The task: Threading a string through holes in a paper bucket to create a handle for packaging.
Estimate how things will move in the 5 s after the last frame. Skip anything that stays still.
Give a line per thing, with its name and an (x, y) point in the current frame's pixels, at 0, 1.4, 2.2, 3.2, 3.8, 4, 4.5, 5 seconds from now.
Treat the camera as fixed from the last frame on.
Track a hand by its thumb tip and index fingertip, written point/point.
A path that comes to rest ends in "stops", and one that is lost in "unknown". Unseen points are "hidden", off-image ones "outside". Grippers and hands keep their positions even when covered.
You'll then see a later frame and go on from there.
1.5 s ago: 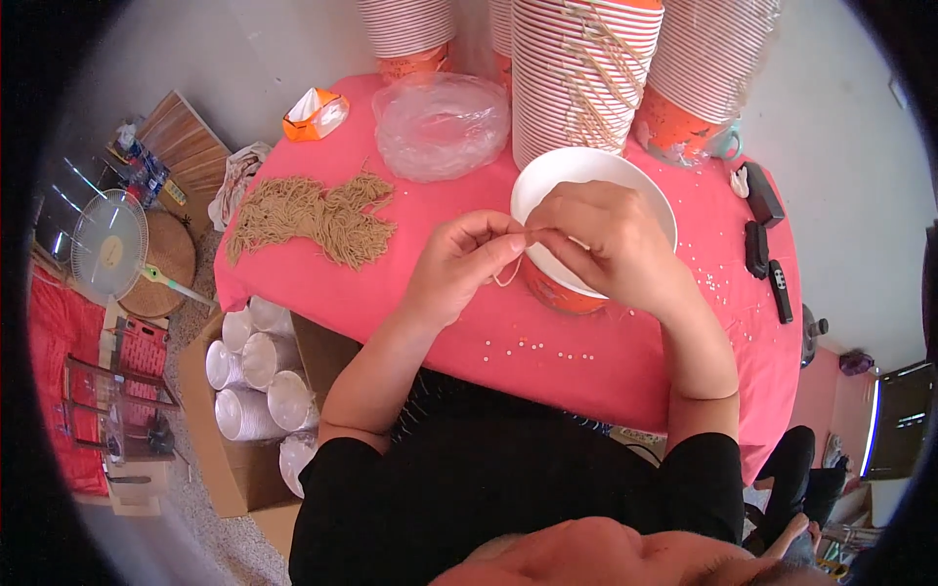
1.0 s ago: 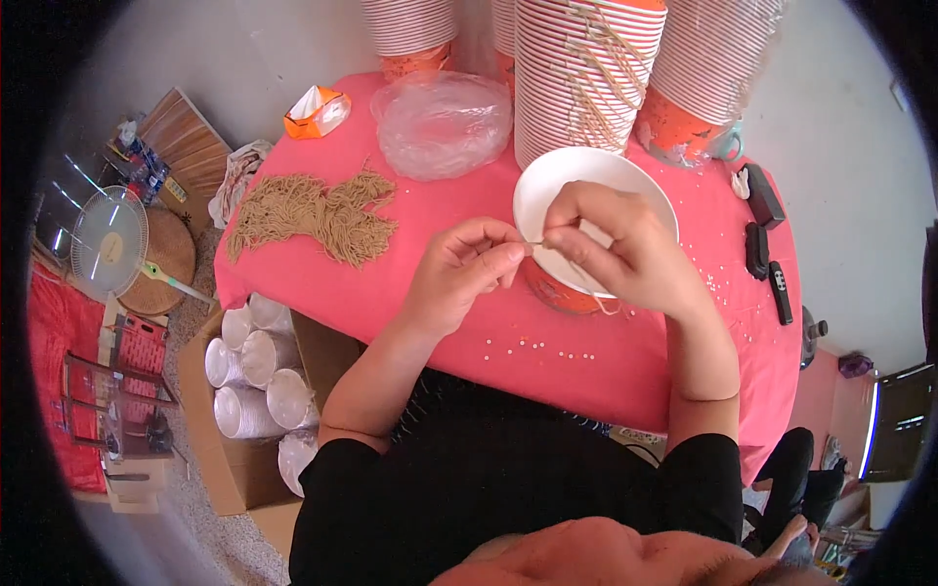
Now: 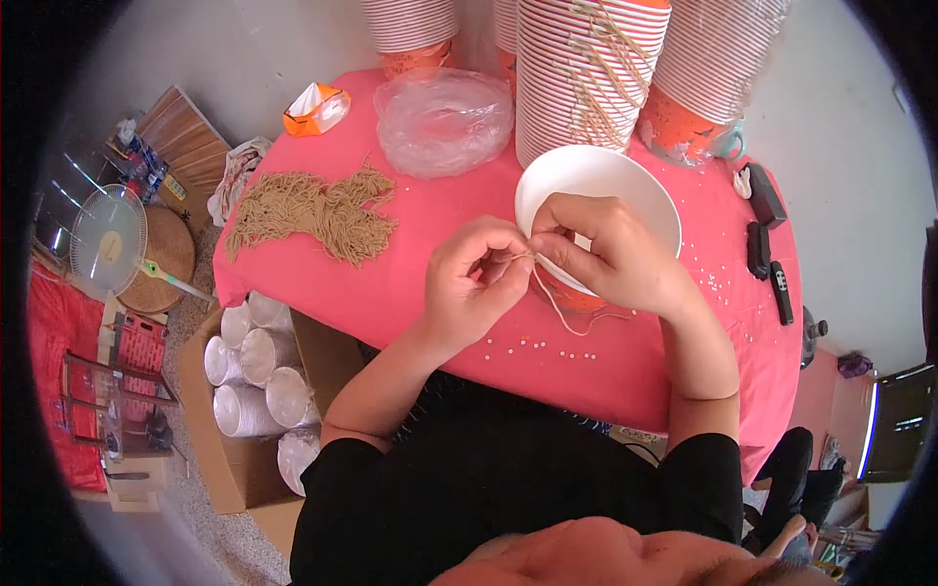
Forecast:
piece of jute string: (554, 303) (556, 281) (560, 274) (538, 261) (554, 273) (556, 286) (612, 181) (638, 189)
left hand: (527, 261)/(522, 252) (500, 236)/(509, 236) (505, 243)/(513, 237) (507, 246)/(504, 231) (520, 248)/(522, 236) (514, 251)/(515, 239) (519, 244)/(517, 238) (534, 247)/(532, 238)
right hand: (539, 245)/(547, 240) (543, 243)/(536, 232) (550, 232)/(558, 220) (563, 232)/(572, 225) (548, 246)/(556, 235) (536, 258)/(543, 244) (628, 203)/(645, 195) (700, 168)/(715, 168)

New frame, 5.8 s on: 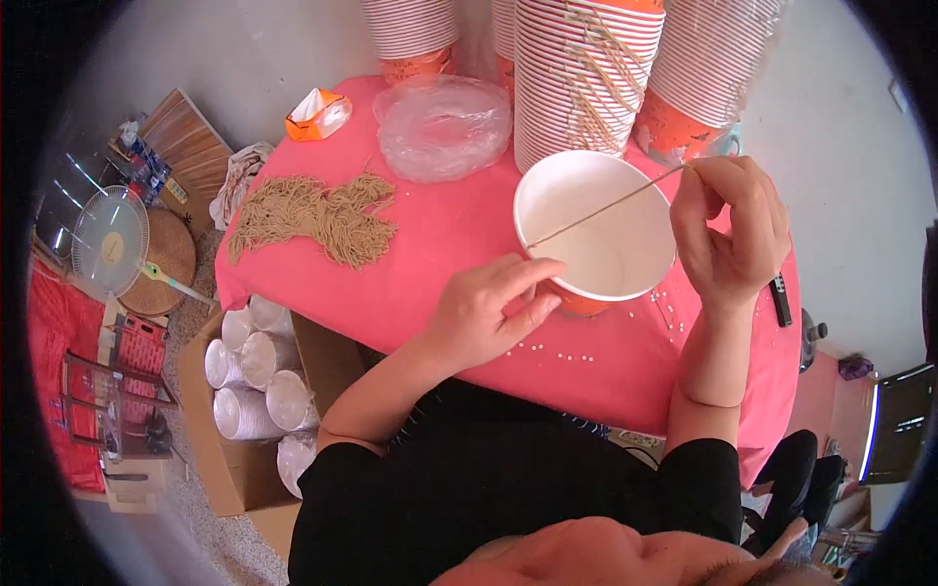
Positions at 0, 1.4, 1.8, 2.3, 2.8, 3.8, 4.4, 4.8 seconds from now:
orange and white paper bucket: (595, 231) (577, 248) stops
piece of jute string: (623, 199) (578, 219) (582, 204) (571, 192) (522, 269) (557, 296) (536, 278) (522, 266)
left hand: (552, 299)/(555, 271) (508, 291)/(525, 282) (476, 265)/(488, 262) (448, 256)/(460, 262) (491, 279)/(498, 276) (503, 284)/(510, 277) (500, 280)/(504, 274) (512, 286)/(516, 278)
right hand: (682, 171)/(695, 172) (589, 203)/(596, 206) (614, 184)/(621, 187) (649, 149)/(657, 148) (584, 233)/(567, 209) (557, 263)/(560, 260) (585, 224)/(566, 205) (529, 296)/(509, 238)

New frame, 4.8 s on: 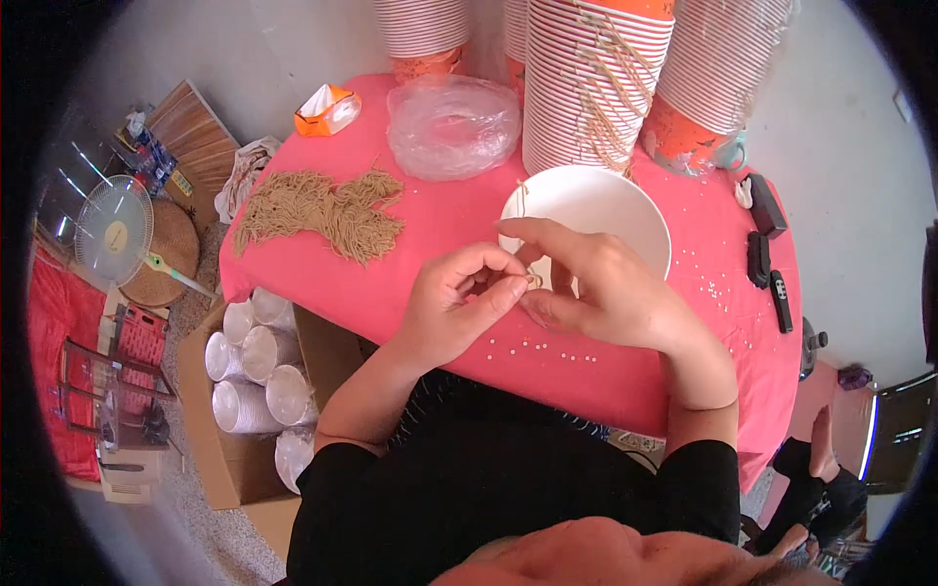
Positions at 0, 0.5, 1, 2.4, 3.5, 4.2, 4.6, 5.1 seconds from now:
orange and white paper bucket: (585, 246) (585, 246) (584, 247) (561, 235) (561, 198) (562, 201) (544, 232) (542, 228)
piece of jute string: (529, 264) (541, 288) (550, 279) (550, 259) (527, 203) (537, 221) (524, 224) (524, 215)
left hand: (519, 283)/(523, 276) (519, 279)/(518, 275) (529, 293)/(531, 279) (518, 299)/(518, 274) (504, 296)/(521, 282) (506, 297)/(523, 283) (508, 288)/(511, 275) (524, 298)/(528, 287)
right hand: (535, 293)/(517, 236) (555, 267)/(555, 264) (582, 234)/(572, 231) (587, 234)/(585, 230) (578, 283)/(588, 274) (580, 277)/(583, 269) (551, 240)/(551, 231) (541, 248)/(543, 240)

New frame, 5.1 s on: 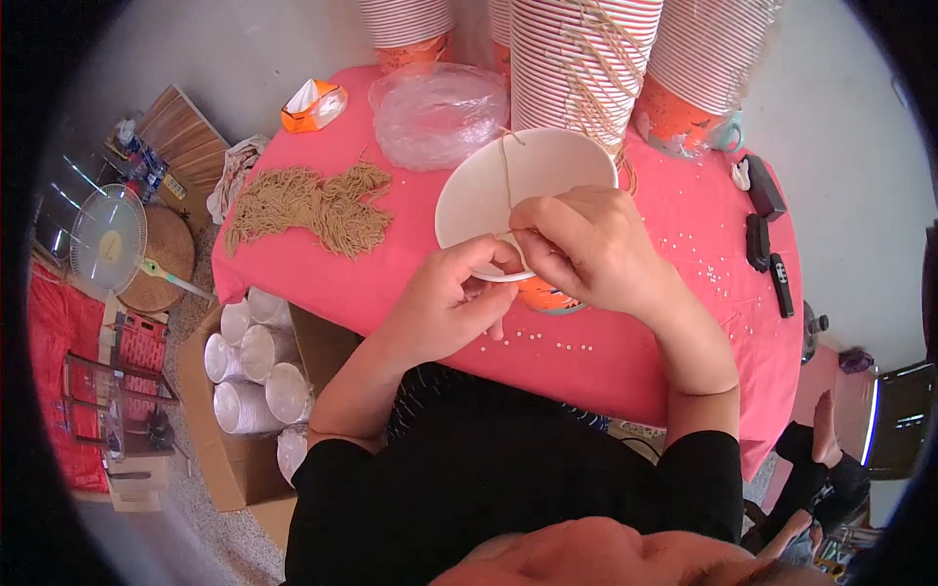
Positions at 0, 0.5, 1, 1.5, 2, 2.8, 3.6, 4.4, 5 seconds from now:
orange and white paper bucket: (529, 215) (529, 209) (533, 190) (536, 179) (538, 178) (548, 206) (540, 186) (559, 184) (589, 184)
piece of jute string: (510, 202) (508, 198) (518, 197) (488, 196) (488, 193) (527, 204) (514, 191) (543, 179) (568, 181)
left hand: (515, 288)/(518, 277) (516, 290)/(518, 276) (500, 278)/(501, 263) (485, 289)/(505, 273) (486, 289)/(504, 272) (506, 291)/(515, 279) (498, 275)/(507, 262) (520, 246)/(527, 236) (564, 248)/(557, 234)
right hand: (530, 236)/(531, 228) (529, 235)/(530, 227) (550, 243)/(558, 229) (562, 277)/(573, 272) (563, 284)/(573, 276) (539, 287)/(546, 276) (547, 264)/(547, 254) (554, 225)/(552, 225) (583, 184)/(584, 182)

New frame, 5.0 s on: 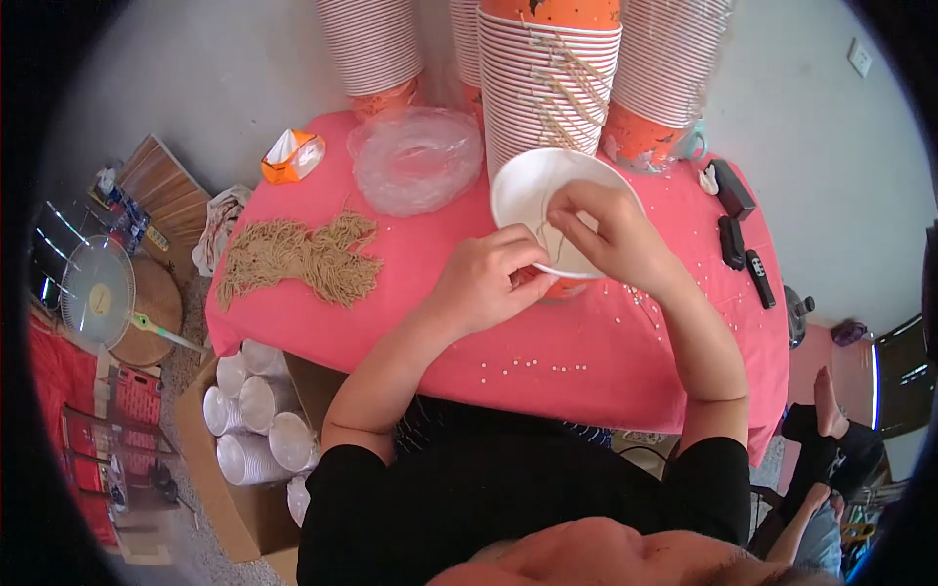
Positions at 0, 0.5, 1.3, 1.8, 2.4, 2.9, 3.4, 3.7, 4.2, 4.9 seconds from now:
orange and white paper bucket: (566, 220) (584, 217) (574, 218) (574, 218) (574, 218) (574, 218) (573, 221) (582, 221) (610, 226) (609, 226)
piece of jute string: (545, 217) (594, 216) (591, 216) (578, 218) (577, 220) (578, 218) (575, 226) (579, 216) (610, 222) (609, 239)
left hand: (548, 279)/(540, 267) (521, 251)/(543, 235) (552, 281)/(549, 259) (540, 266)/(545, 256) (540, 272)/(545, 262) (541, 271)/(547, 262) (518, 259)/(531, 242) (521, 275)/(532, 265) (530, 302)/(551, 287) (531, 301)/(552, 286)
right hand: (559, 218)/(560, 217) (572, 259)/(577, 254) (557, 276)/(565, 263) (565, 265)/(571, 258) (565, 274)/(565, 262) (564, 275)/(565, 261) (583, 267)/(587, 260) (588, 275)/(592, 264) (589, 300)/(590, 293) (580, 301)/(586, 293)

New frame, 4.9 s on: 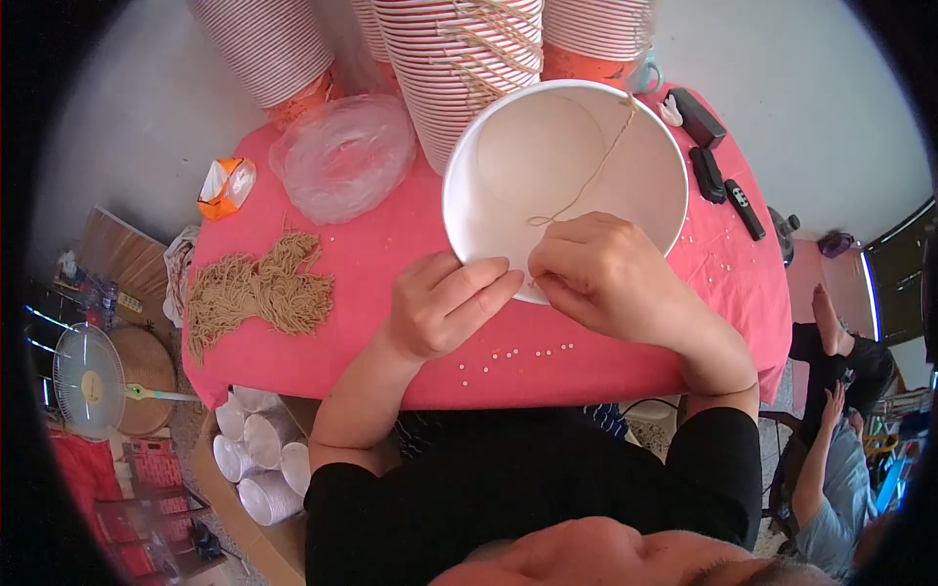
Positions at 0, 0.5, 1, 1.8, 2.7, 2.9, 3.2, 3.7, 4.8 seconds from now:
orange and white paper bucket: (566, 192) (565, 193) (564, 192) (556, 196) (564, 180) (569, 180) (561, 182) (559, 183) (555, 176)
piece of jute string: (570, 204) (574, 201) (575, 197) (552, 191) (503, 227) (492, 222) (497, 241) (494, 219) (497, 204)
left hand: (495, 291)/(514, 272) (497, 290)/(515, 273) (500, 288)/(514, 271) (497, 262)/(508, 244) (441, 218)/(438, 209) (396, 200)/(402, 193) (384, 191)/(405, 191) (409, 191)/(427, 194) (495, 201)/(507, 206)
right hand: (550, 283)/(554, 274) (555, 280)/(556, 273) (548, 284)/(551, 277) (552, 295)/(540, 279) (537, 252)/(531, 230) (539, 252)/(531, 226) (540, 262)/(528, 235) (580, 183)/(560, 168) (500, 180)/(496, 175)

